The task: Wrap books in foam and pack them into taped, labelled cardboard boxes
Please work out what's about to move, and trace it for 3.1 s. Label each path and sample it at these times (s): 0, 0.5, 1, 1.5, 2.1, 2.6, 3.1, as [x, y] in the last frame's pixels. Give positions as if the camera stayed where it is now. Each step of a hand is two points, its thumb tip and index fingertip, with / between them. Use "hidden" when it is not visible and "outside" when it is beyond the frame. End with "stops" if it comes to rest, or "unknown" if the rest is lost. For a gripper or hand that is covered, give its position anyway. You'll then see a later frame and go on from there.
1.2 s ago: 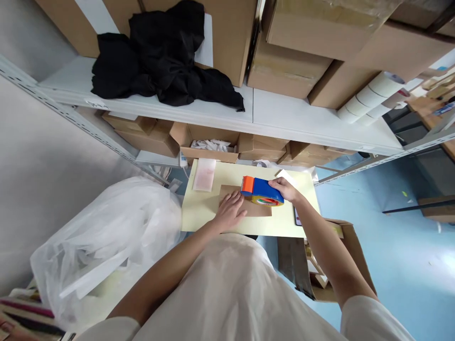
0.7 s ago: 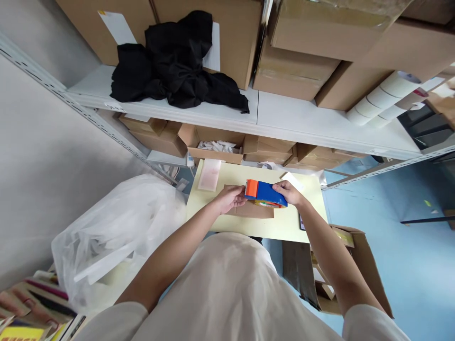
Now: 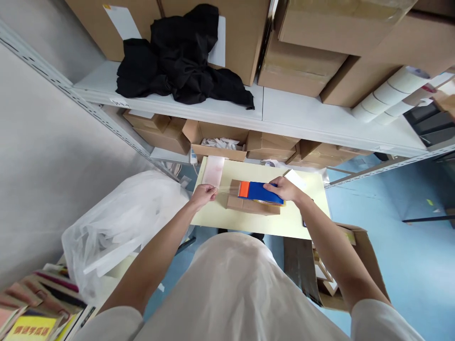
blue and orange tape dispenser: [261, 192] [261, 191] [267, 192] [273, 192] [298, 201] [296, 201] [301, 205]
left hand: [222, 188]/[218, 192] [230, 191]/[230, 193] [235, 202]/[231, 176] [238, 208]/[245, 177] [247, 210]/[249, 178] [285, 214]/[284, 186] [280, 215]/[283, 193]

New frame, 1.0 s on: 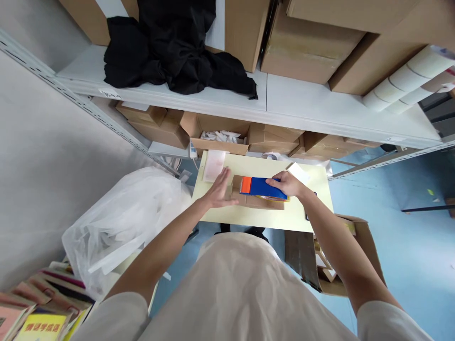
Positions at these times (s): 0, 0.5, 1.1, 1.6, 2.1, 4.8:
blue and orange tape dispenser: [271, 188] [277, 189] [301, 196] [299, 197] [305, 200] [298, 200]
left hand: [237, 200]/[233, 173] [241, 206]/[247, 173] [250, 207]/[252, 175] [289, 210]/[287, 182] [283, 211]/[286, 189] [242, 188]/[238, 182]

